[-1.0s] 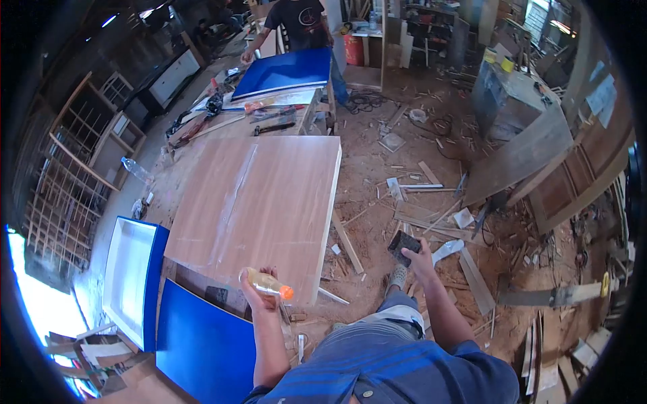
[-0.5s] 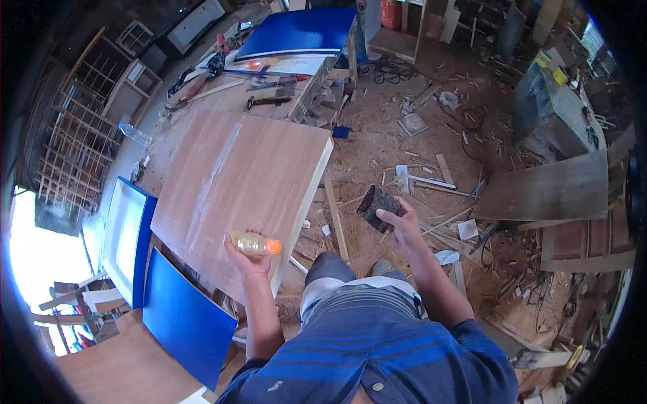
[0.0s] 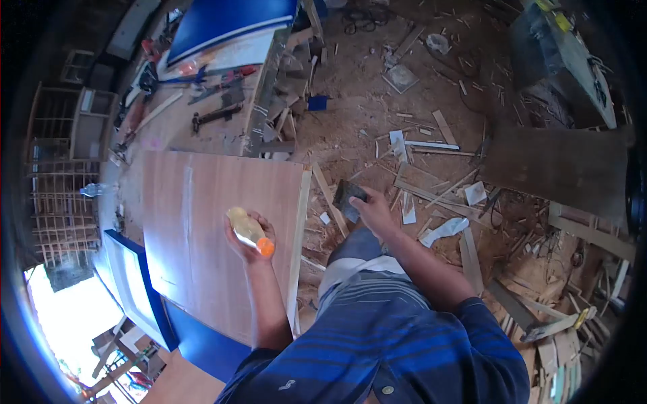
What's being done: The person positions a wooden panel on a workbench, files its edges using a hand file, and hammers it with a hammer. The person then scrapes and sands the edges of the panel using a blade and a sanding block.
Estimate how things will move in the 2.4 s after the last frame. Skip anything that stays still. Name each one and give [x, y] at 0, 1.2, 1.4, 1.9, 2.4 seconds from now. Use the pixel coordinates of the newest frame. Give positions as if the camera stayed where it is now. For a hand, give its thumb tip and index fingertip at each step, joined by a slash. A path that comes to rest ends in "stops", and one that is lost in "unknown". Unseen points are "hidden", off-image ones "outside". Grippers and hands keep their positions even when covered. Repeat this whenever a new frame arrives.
yellow bottle with orange cap: [249, 231] [228, 164] [223, 166] [245, 140] [223, 98]
dark sanding block: [349, 200] [372, 141] [384, 116] [333, 31] [201, 59]
left hand: [223, 217]/[241, 212] [206, 152]/[227, 143] [198, 157]/[218, 146] [216, 152]/[232, 134] [207, 113]/[218, 94]
right hand: [351, 199]/[349, 194] [375, 135]/[373, 135] [387, 112]/[385, 111] [342, 29]/[336, 26] [227, 52]/[201, 62]

